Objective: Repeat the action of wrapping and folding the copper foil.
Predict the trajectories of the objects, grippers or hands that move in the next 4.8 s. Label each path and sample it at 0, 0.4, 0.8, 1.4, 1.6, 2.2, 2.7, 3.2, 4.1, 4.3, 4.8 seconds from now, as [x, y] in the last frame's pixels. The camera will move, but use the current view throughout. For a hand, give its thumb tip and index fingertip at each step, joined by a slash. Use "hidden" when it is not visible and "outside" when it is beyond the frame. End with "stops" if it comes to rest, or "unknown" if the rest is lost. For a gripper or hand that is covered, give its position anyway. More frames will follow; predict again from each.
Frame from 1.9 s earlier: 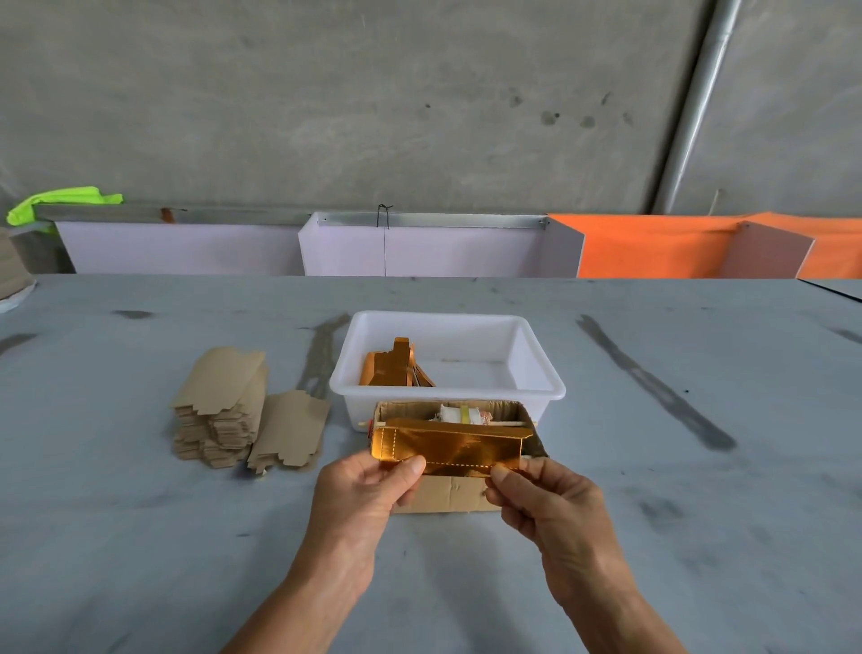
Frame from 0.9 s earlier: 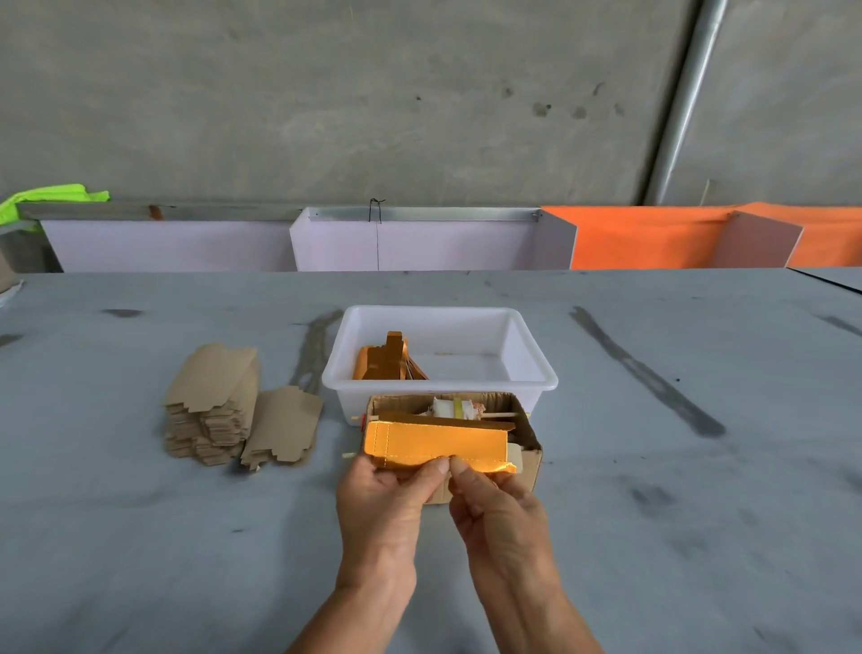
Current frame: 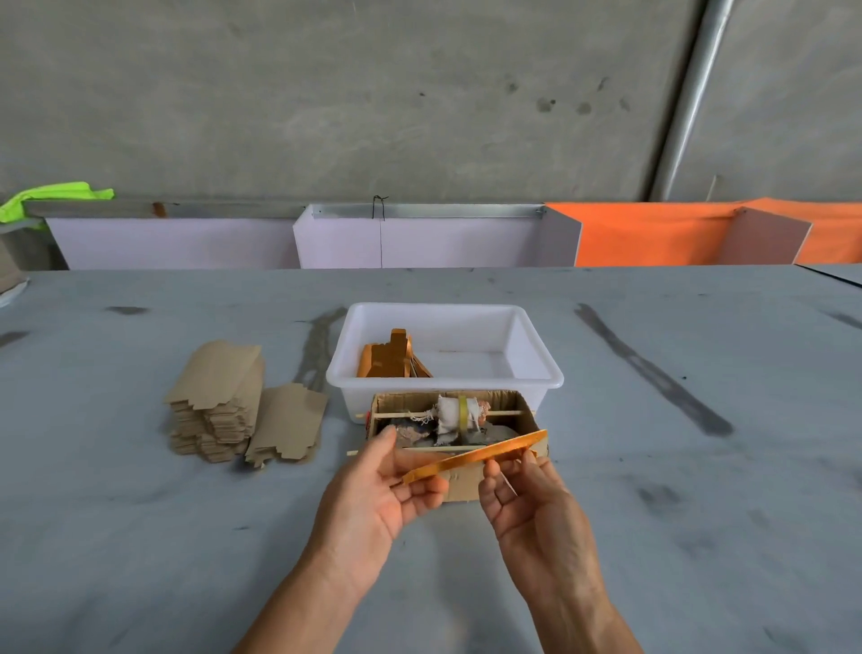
copper foil carton blank: [471, 457] [468, 466] [457, 460] [469, 466] [469, 468] [421, 414] [387, 387] [391, 392] [404, 397] stops
left hand: [403, 434]/[439, 461] [447, 485]/[442, 460] [456, 484]/[455, 471] [470, 509]/[472, 479] [458, 509]/[468, 477] [419, 428]/[413, 423] [391, 394]/[382, 390] [395, 398]/[385, 394] [411, 401]/[396, 402] stops
right hand: [514, 455]/[505, 442] [481, 476]/[466, 464] [468, 490]/[450, 475] [469, 480]/[464, 496] [476, 471]/[479, 482] [439, 436]/[441, 438] [487, 426]/[493, 436] [474, 438]/[481, 429] [476, 433]/[479, 416] [465, 436]/[474, 418] [459, 464]/[472, 460]

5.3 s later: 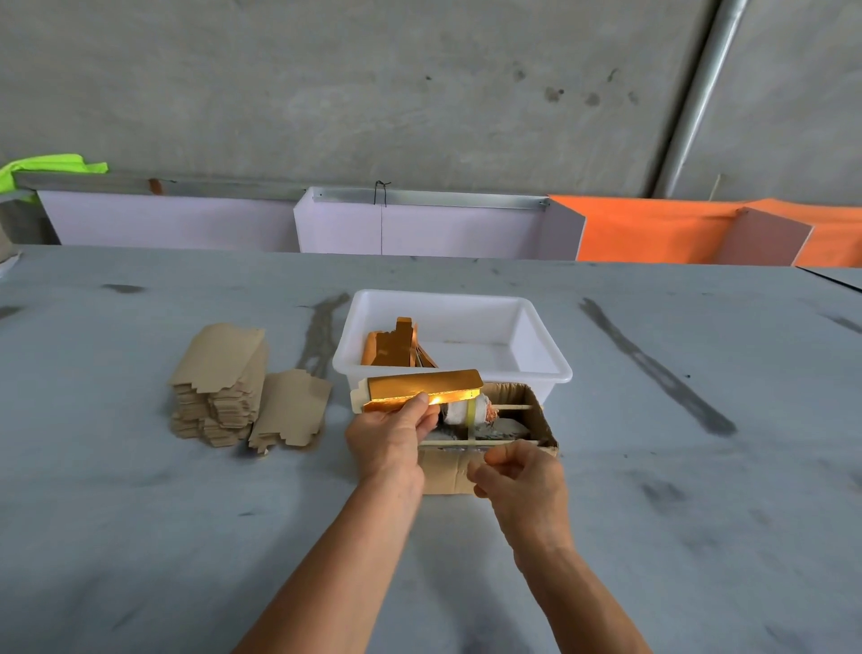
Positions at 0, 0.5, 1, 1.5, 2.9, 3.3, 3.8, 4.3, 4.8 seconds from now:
copper foil carton blank: [419, 388] [420, 390] [419, 393] [431, 400] [431, 409] [431, 410] [431, 411] [430, 434] [421, 451]
left hand: [425, 393]/[410, 389] [424, 395]/[412, 392] [424, 397]/[411, 393] [437, 411]/[423, 400] [438, 425]/[431, 414] [437, 429]/[434, 416] [440, 429]/[436, 415] [442, 415]/[433, 418] [435, 435]/[410, 442]
right hand: [469, 460]/[478, 463] [480, 467]/[479, 472] [489, 478]/[484, 478] [468, 440]/[481, 449] [445, 426]/[446, 419] [441, 425]/[443, 414] [447, 432]/[441, 418] [441, 456]/[433, 435] [430, 476]/[436, 456]

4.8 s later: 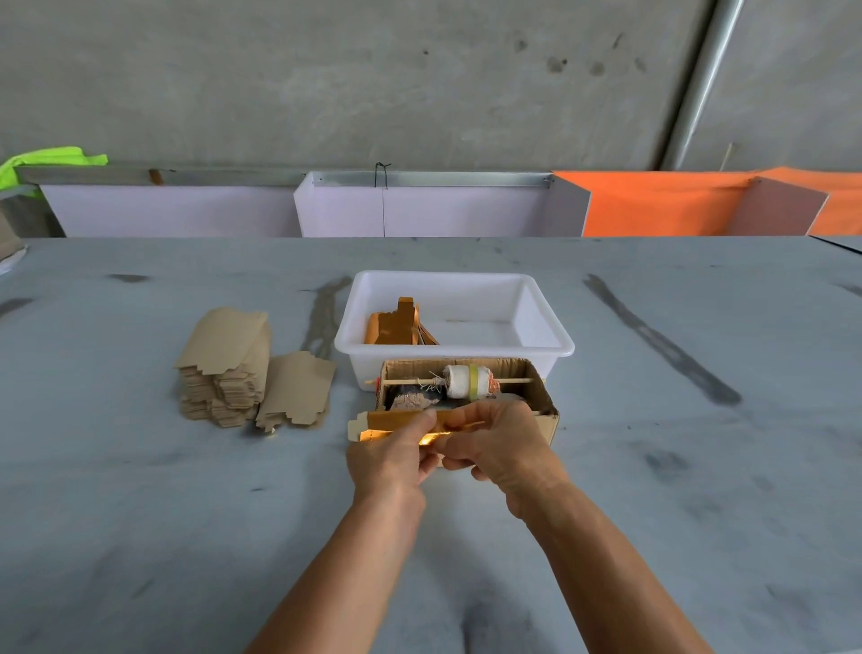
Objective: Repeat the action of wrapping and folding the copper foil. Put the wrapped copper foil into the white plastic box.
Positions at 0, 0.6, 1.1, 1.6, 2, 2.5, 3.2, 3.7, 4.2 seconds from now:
copper foil carton blank: [423, 425] [424, 406] [428, 404] [443, 412] [460, 405] [455, 412] [460, 351] [441, 303] [401, 327]
left hand: [437, 409]/[413, 417] [429, 391]/[402, 401] [436, 392]/[422, 407] [451, 400]/[427, 400] [455, 409]/[444, 410] [424, 410]/[426, 421] [420, 369]/[418, 374] [411, 309]/[416, 328] [372, 325]/[387, 334]
right hand: [431, 448]/[437, 428] [426, 435]/[453, 426] [432, 429]/[451, 416] [449, 440]/[447, 431] [463, 415]/[464, 411] [483, 407]/[485, 409] [459, 356]/[460, 364] [452, 321]/[447, 321] [409, 313]/[404, 315]

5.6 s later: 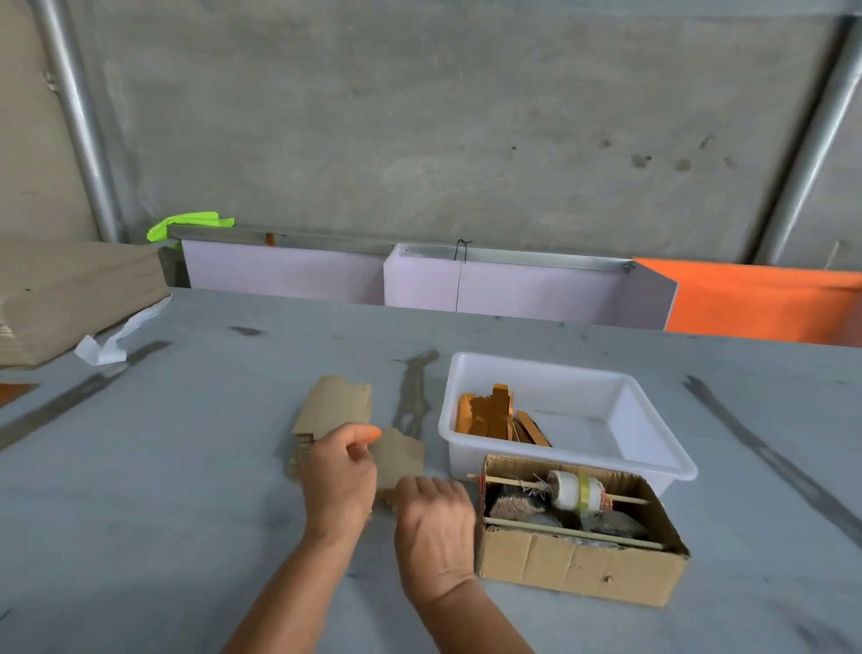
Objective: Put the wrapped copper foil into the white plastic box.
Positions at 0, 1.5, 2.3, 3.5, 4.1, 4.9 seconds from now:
copper foil carton blank: [395, 460] outside outside outside outside outside
left hand: [353, 450]/[380, 432] outside outside [548, 622]/[547, 587] [534, 617]/[542, 616] outside
right hand: [414, 510]/[403, 528] outside outside outside/[601, 639] [589, 629]/[568, 623] outside

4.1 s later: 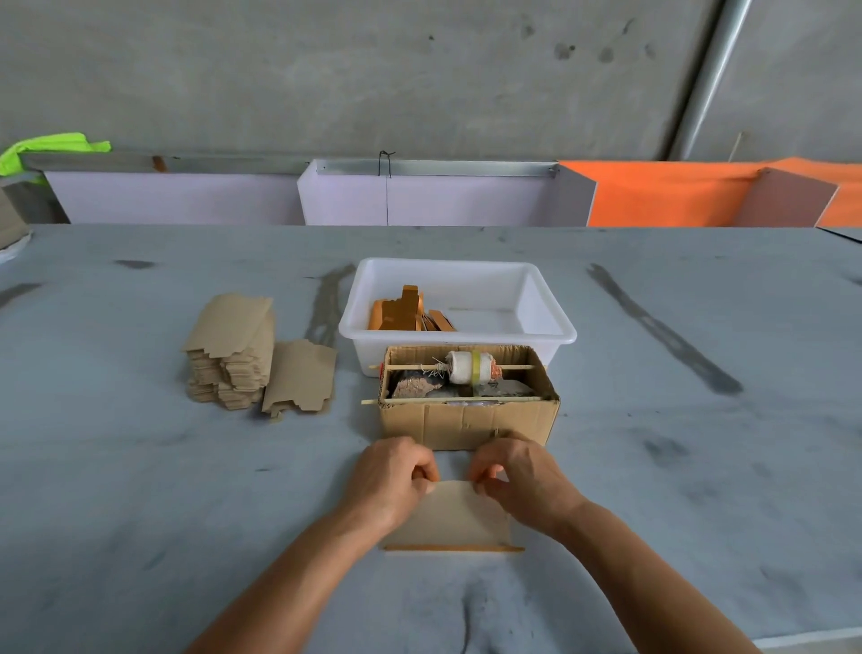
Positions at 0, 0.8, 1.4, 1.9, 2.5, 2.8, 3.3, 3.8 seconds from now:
copper foil carton blank: [454, 516] [462, 518] [457, 519] [449, 519] [463, 464] [469, 444] [460, 432] [457, 423]
left hand: [432, 471]/[439, 470] [436, 550]/[441, 530] [403, 491]/[423, 484] [403, 473]/[408, 483] [405, 450]/[422, 447] [425, 447]/[426, 425] [429, 427]/[429, 433] [424, 425]/[424, 437]
right hand: [478, 472]/[462, 471] [497, 508]/[469, 509] [520, 532]/[500, 519] [541, 501]/[516, 473] [513, 479]/[502, 473] [507, 458]/[499, 469] [505, 435]/[494, 443] [500, 432]/[493, 438]

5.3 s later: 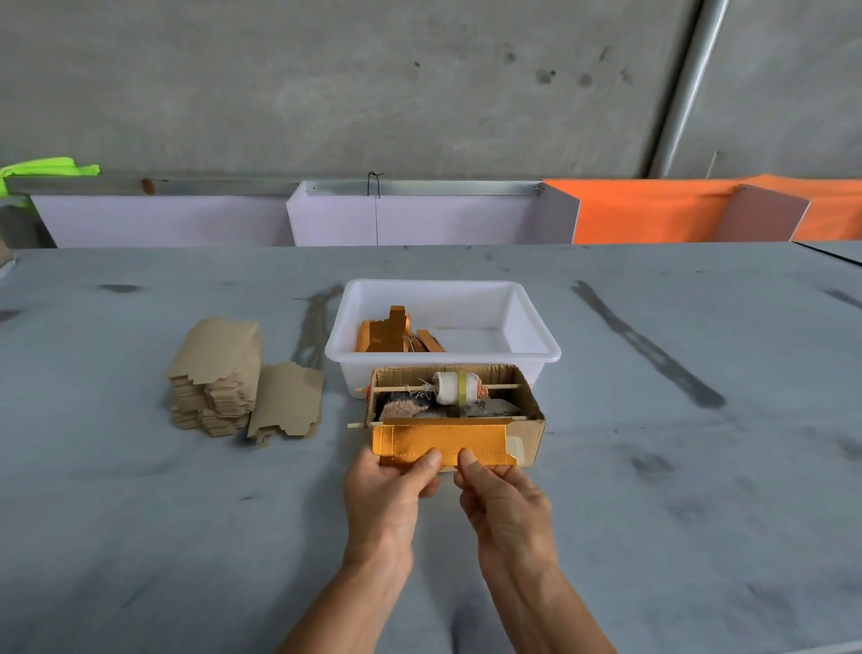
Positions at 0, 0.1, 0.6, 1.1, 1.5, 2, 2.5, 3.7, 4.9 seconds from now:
copper foil carton blank: [444, 444] [445, 444] [458, 451] [463, 473] [450, 463] [454, 461] [465, 456] [390, 370] [400, 371]
left hand: [438, 457]/[422, 447] [429, 452]/[422, 447] [422, 429]/[437, 459] [459, 488]/[455, 472] [452, 476]/[445, 465] [466, 476]/[452, 467] [443, 487]/[441, 443] [389, 380]/[378, 375] [398, 379]/[389, 376]
right hand: [454, 457]/[467, 464] [462, 456]/[472, 464] [481, 450]/[476, 445] [475, 473]/[465, 472] [459, 481]/[449, 470] [463, 465]/[454, 482] [472, 467]/[477, 477] [474, 392]/[465, 385] [457, 408]/[457, 405]

